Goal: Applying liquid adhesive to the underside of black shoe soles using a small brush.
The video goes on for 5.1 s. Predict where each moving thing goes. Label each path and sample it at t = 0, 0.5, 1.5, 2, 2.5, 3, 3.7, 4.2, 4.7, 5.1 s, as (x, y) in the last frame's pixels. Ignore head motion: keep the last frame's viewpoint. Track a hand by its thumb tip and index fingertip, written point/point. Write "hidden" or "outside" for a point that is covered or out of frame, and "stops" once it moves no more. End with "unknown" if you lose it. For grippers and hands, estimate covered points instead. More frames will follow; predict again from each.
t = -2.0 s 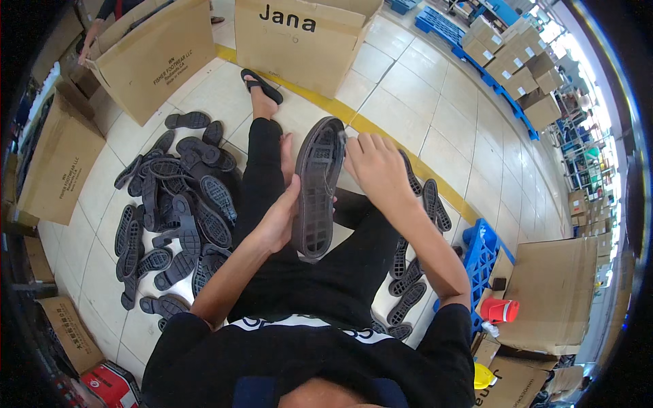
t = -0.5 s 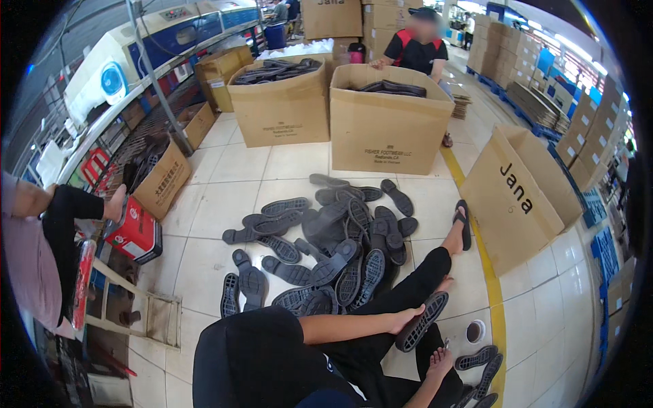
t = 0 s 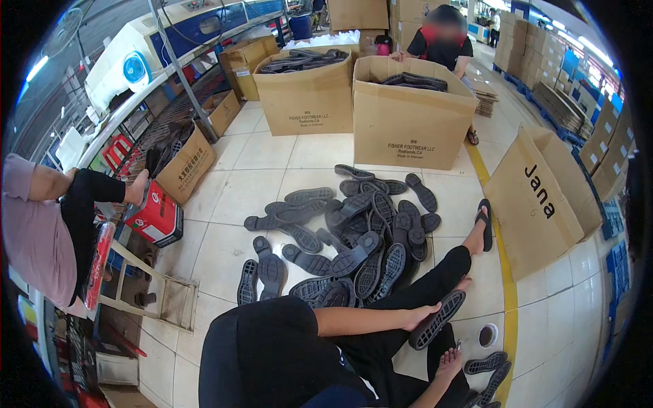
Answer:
black rubber shoe sole: (438, 319) (436, 319) (436, 318) (438, 319) (436, 317) (433, 318) (454, 331) (471, 341) stops
small metal adhesive brush: (458, 347) (457, 346) (456, 345) (456, 347) (458, 346) (459, 347) (483, 344) (508, 336) (498, 365) (477, 353)
left hand: (442, 301)/(446, 322) (440, 300)/(445, 322) (441, 300)/(447, 320) (442, 301)/(446, 321) (438, 300)/(443, 319) (436, 302)/(441, 320) (452, 315)/(456, 337) (464, 323)/(472, 344) (469, 320)/(478, 343) (468, 319)/(476, 335)
right hand: (462, 350)/(456, 349) (461, 350)/(454, 348) (459, 349)/(454, 348) (459, 349)/(454, 348) (458, 346)/(454, 348) (458, 349)/(455, 349) (482, 356)/(476, 351) (507, 350)/(500, 343) (503, 378)/(494, 373) (466, 369)/(475, 368)

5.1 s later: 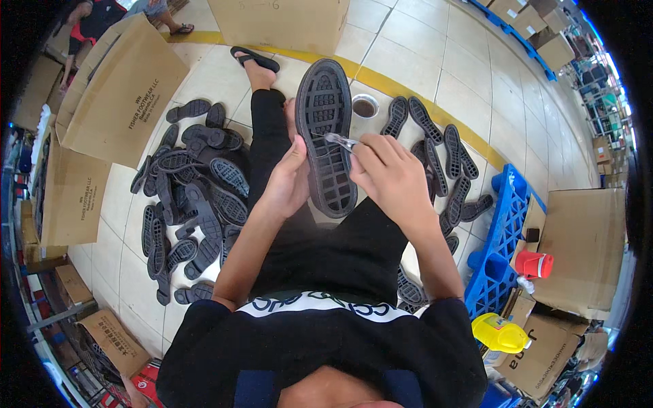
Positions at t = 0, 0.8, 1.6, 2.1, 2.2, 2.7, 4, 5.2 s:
black rubber shoe sole: (326, 138) (313, 131) (337, 138) (454, 204) (440, 203) (451, 151) stops
black rubber shoe sole: (204, 214) (204, 214) (204, 214) (204, 214) (204, 214) (204, 214) (206, 205) (225, 164)
small metal adhesive brush: (343, 142) (325, 163) (418, 188) (410, 292) (401, 287) (437, 244) (428, 173) (394, 157)
left hand: (295, 134)/(328, 130) (277, 124)/(318, 122) (336, 122)/(366, 135) (462, 191)/(464, 206) (439, 186)/(430, 193) (416, 199)/(467, 207) (228, 214)/(197, 215) (207, 166)/(229, 150)
right hand: (358, 164)/(362, 153) (351, 186)/(344, 178) (423, 212)/(430, 204) (410, 295)/(406, 295) (401, 290)/(398, 289) (438, 251)/(434, 248) (432, 184)/(424, 181) (398, 164)/(395, 164)

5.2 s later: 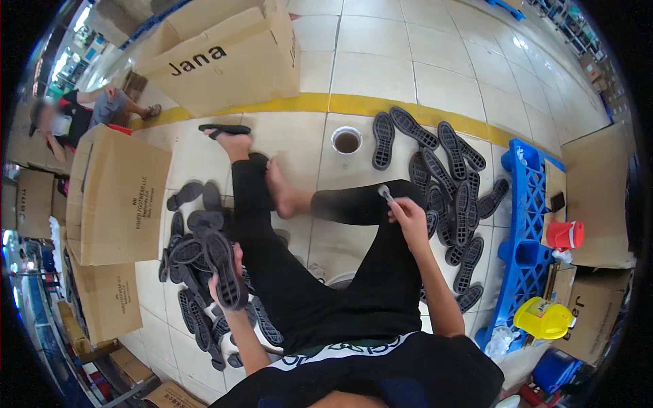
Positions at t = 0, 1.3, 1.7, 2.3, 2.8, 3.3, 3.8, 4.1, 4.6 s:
black rubber shoe sole: (225, 269) (311, 184) (310, 186) (311, 184) (314, 183) (331, 209) (329, 239) (330, 239) (314, 232)
small metal adhesive brush: (388, 197) (374, 141) (371, 143) (383, 138) (363, 127) (380, 199) (323, 209) (317, 206) (307, 251)
left hand: (213, 268)/(227, 244) (300, 177)/(311, 177) (299, 178)/(309, 177) (301, 176)/(311, 176) (299, 175)/(312, 175) (295, 200)/(342, 195) (286, 253)/(342, 233) (288, 254)/(338, 230) (268, 235)/(316, 214)
right hand: (394, 203)/(391, 203) (378, 134)/(381, 137) (378, 136)/(382, 139) (384, 134)/(388, 137) (370, 127)/(371, 132) (392, 207)/(382, 213) (343, 211)/(332, 225) (336, 208)/(326, 219) (324, 251)/(326, 247)

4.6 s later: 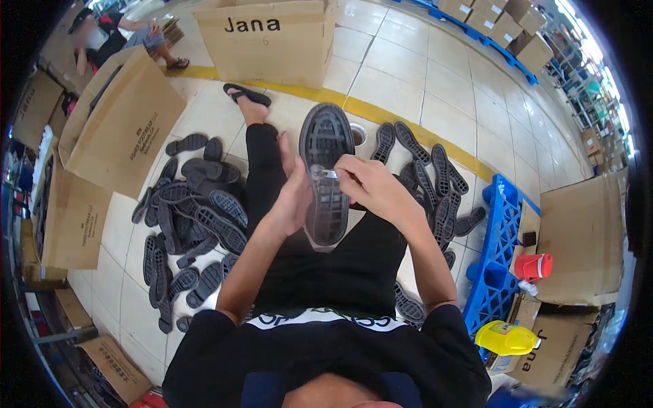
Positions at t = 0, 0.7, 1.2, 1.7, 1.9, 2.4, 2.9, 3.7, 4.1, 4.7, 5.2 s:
black rubber shoe sole: (326, 174) (323, 159) (329, 170) (312, 158) (302, 145) (301, 150) (288, 143) (295, 154) (288, 164) (300, 194) (301, 191)
small metal adhesive brush: (326, 173) (347, 125) (328, 105) (334, 152) (336, 179) (320, 154) (319, 203) (310, 162) (339, 183) (352, 176) (350, 176)
left hand: (295, 153)/(335, 156) (282, 141)/(338, 145) (294, 150)/(348, 161) (278, 141)/(322, 141) (267, 133)/(317, 133) (262, 139)/(307, 133) (250, 134)/(305, 128) (252, 141)/(302, 137) (257, 148)/(298, 145) (286, 178)/(309, 181) (285, 178)/(308, 180)
right hand: (343, 175)/(343, 174) (365, 142)/(367, 131) (349, 126)/(344, 109) (345, 173)/(347, 160) (348, 200)/(348, 186) (333, 167)/(334, 157) (343, 222)/(333, 209) (326, 192)/(324, 182) (347, 196)/(350, 190) (358, 179)/(353, 179) (358, 178)/(352, 179)

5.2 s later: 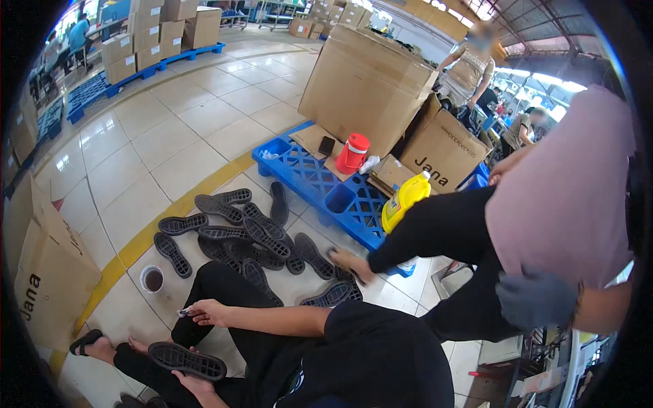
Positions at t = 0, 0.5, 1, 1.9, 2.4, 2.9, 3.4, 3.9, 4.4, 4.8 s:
small metal adhesive brush: (186, 312) (187, 313) (191, 309) (186, 312) (187, 312) (187, 314) (181, 315) hidden (144, 377) (178, 304)

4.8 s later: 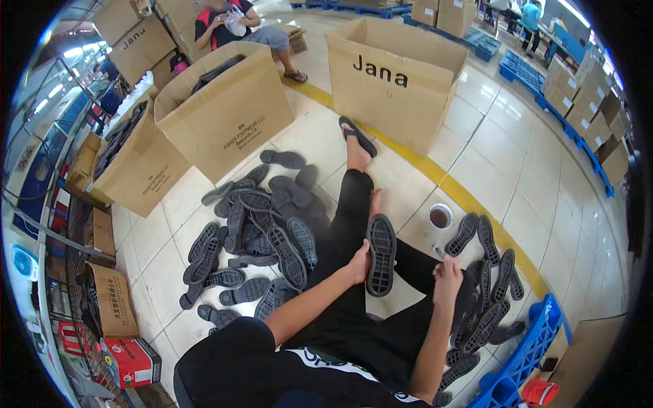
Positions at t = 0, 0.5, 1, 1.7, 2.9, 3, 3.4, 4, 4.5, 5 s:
black rubber shoe sole: (381, 255) (386, 249) (509, 295) (501, 307) (484, 331) (474, 331) (476, 327) (479, 319) hidden hidden
black rubber shoe sole: (253, 261) hidden hidden hidden hidden hidden hidden hidden (258, 260) (275, 253)
small metal adhesive brush: (441, 254) (431, 255) (434, 247) (432, 250) (430, 249) (429, 250) (441, 251) (450, 255) stops
left hand: (366, 236)/(390, 245) (377, 231)/(398, 240) (518, 268)/(522, 282) (510, 286)/(511, 299) (489, 310)/(493, 324) (479, 313)/(481, 328) (486, 310)/(481, 324) (464, 333)/(473, 328) (274, 264)/(270, 262) (265, 264)/(257, 255)
right hand: (448, 258)/(444, 257) (439, 258)/(436, 257) (440, 270)/(434, 265) (429, 263)/(423, 260) (436, 253)/(432, 253) (435, 254)/(431, 254) (442, 256)/(439, 256) (443, 258)/(437, 259) (463, 263)/(458, 256) (462, 263)/(457, 259)

